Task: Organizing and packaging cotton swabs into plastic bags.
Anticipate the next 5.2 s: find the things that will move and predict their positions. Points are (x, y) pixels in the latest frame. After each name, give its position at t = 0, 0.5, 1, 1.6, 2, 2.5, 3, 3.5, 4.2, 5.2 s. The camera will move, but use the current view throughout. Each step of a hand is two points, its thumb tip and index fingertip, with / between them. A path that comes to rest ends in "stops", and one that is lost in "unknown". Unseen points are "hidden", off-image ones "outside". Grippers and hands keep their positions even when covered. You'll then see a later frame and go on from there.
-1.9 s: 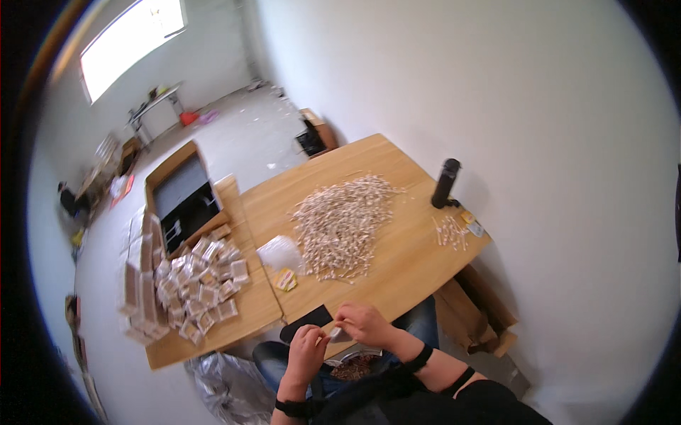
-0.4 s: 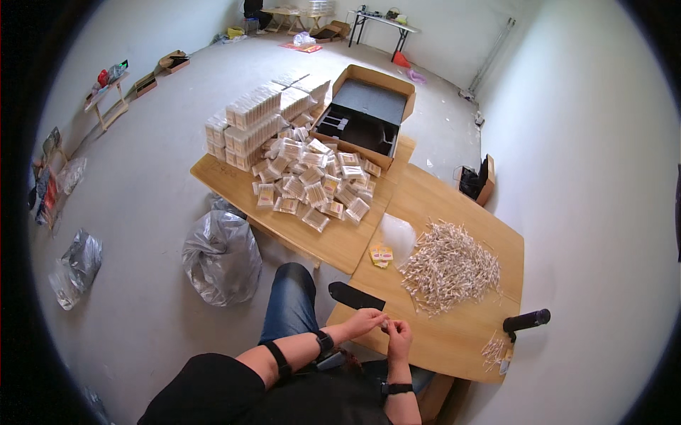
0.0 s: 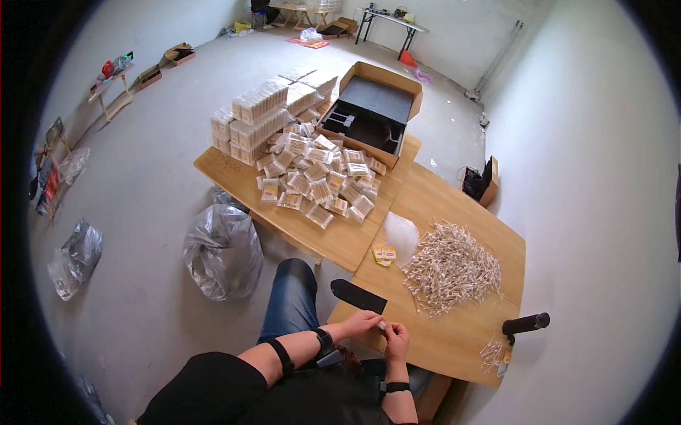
small clear packet filled with cotton swabs: (382, 326) (380, 327) (381, 328) (392, 336) (392, 340) (367, 321) hidden hidden hidden hidden
empty clear plastic bag: hidden hidden hidden hidden hidden hidden hidden hidden (398, 236) (391, 321)
left hand: (383, 319)/(383, 322) (384, 321)/(382, 324) (383, 320)/(382, 320) (400, 330)/(398, 327) (397, 333)/(397, 328) (369, 310)/(365, 307) (347, 225)/(345, 226) (394, 272)/(398, 256) (398, 255)/(397, 248) (383, 322)/(379, 323)
right hand: (387, 324)/(386, 325) (384, 323)/(386, 325) (385, 325)/(385, 327) (403, 335)/(408, 337) (405, 338)/(413, 342) (399, 332)/(401, 336) (407, 327)/(414, 323) (401, 327)/(413, 319) (407, 325)/(416, 317) (410, 322)/(415, 317)

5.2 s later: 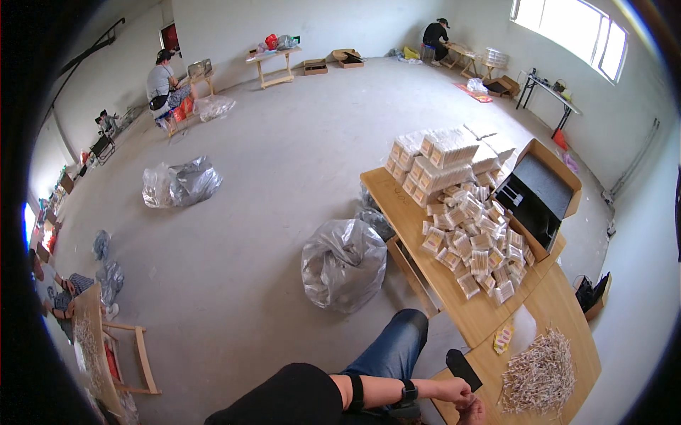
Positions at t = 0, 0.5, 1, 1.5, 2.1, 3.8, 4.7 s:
empty clear plastic bag: (469, 402) (463, 403) (465, 409) (458, 420) (439, 424) hidden (448, 346)
left hand: (466, 401)/(461, 399) (466, 401)/(462, 399) (468, 405)/(465, 404) (465, 416)/(458, 416) (461, 419)/(457, 421) (442, 349)/(455, 344) (446, 367)/(469, 358)
right hand: (483, 408)/(488, 405) (483, 407)/(483, 403) (478, 413)/(475, 409) (471, 421)/(465, 416) outside/(454, 420) (473, 413)/(484, 407) (476, 411)/(485, 406)

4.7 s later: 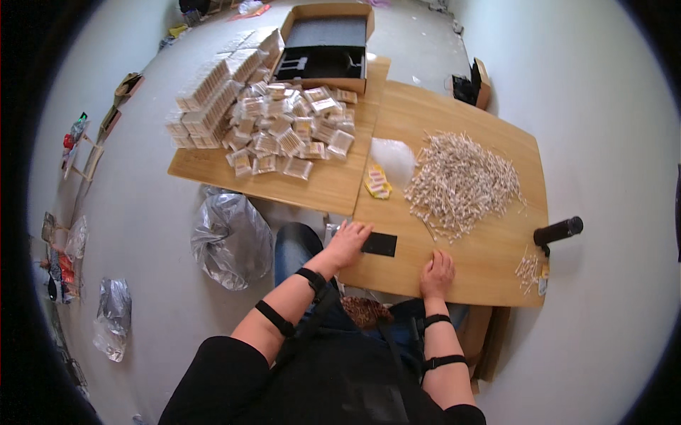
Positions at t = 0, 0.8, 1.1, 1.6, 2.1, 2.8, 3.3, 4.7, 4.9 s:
empty clear plastic bag: (334, 234) (349, 240) stops
small bunch of cotton swabs: hidden hidden (428, 231) (399, 258) (399, 257) (398, 262) stops
left hand: (359, 250)/(371, 226) (389, 262)/(393, 243) (391, 263)/(393, 246) (389, 264)/(395, 248) (387, 267)/(399, 257) (386, 260)/(393, 244) (391, 264)/(396, 252) stops
right hand: (432, 261)/(436, 251) (431, 263)/(436, 253) (428, 243)/(434, 238) (440, 246)/(444, 242) (415, 249)/(417, 247) (408, 241)/(410, 240) (427, 253)/(430, 245) (409, 249)/(412, 249) (420, 246)/(422, 245)

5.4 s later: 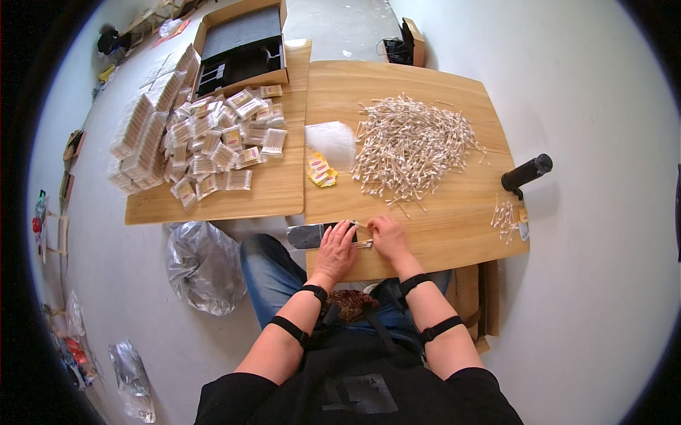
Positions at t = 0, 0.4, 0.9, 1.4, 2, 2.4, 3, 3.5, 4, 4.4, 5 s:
right hand: (375, 228)/(373, 226) (404, 217)/(407, 213) (394, 210)/(394, 204) (365, 214)/(367, 213) (417, 213)/(421, 210) (397, 207)/(401, 203) (384, 223)/(385, 221) (371, 224)/(367, 223) (383, 242)/(382, 228) (367, 250)/(379, 222) (365, 250)/(376, 225)

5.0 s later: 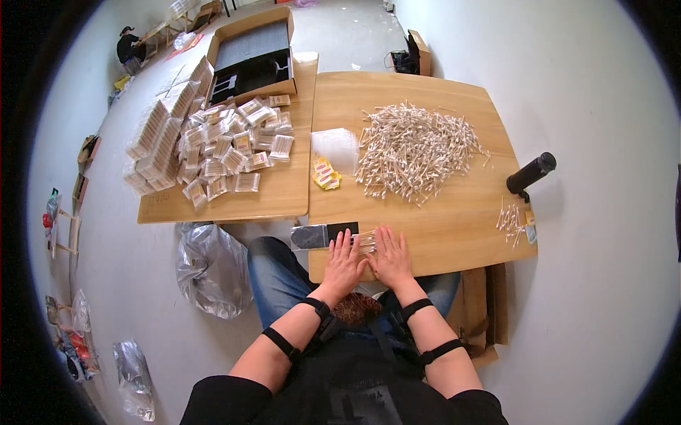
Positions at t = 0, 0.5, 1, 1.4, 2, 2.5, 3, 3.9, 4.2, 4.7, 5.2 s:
left hand: (365, 260)/(357, 235) (371, 253)/(362, 227) (371, 256)/(363, 230) (372, 254)/(364, 228) (371, 255)/(363, 229) (372, 254)/(364, 227) (372, 253)/(364, 228) (372, 251)/(364, 226) (366, 246)/(357, 220) (367, 246)/(359, 222) (370, 252)/(364, 229)
right hand: (368, 254)/(379, 229) (370, 248)/(377, 226) (372, 253)/(375, 230) (370, 248)/(378, 221) (371, 248)/(378, 226) (372, 254)/(376, 230) (372, 252)/(378, 227) (369, 248)/(374, 224) (380, 236)/(391, 216) (384, 238)/(390, 222) (383, 245)/(388, 231)

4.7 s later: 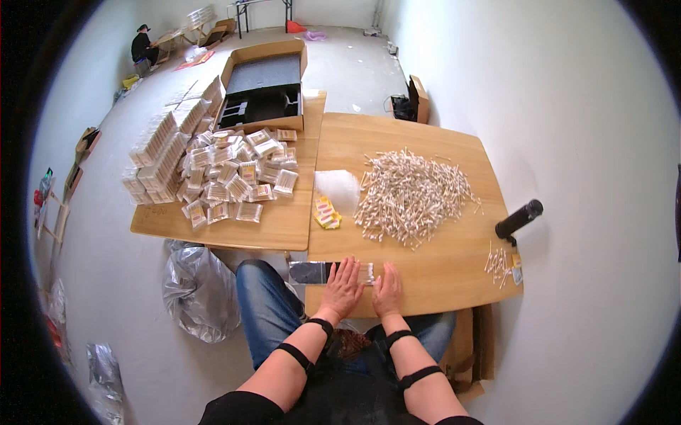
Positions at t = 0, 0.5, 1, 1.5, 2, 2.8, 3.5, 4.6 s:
small bunch of cotton swabs: (364, 273) (367, 278) (364, 279) (363, 284) (365, 287) (365, 277) (364, 272) (365, 281)
left hand: (361, 285)/(356, 262) (364, 291)/(359, 269) (365, 292)/(360, 271) (361, 298)/(357, 277) (363, 304)/(358, 282) (362, 287)/(356, 265) (364, 295)/(356, 271) (367, 301)/(362, 275)
right hand: (378, 279)/(385, 264) (376, 285)/(383, 272) (372, 286)/(380, 273) (370, 289)/(375, 277) (369, 297)/(377, 280) (380, 282)/(387, 269) (378, 287)/(386, 271) (395, 281)/(398, 270)

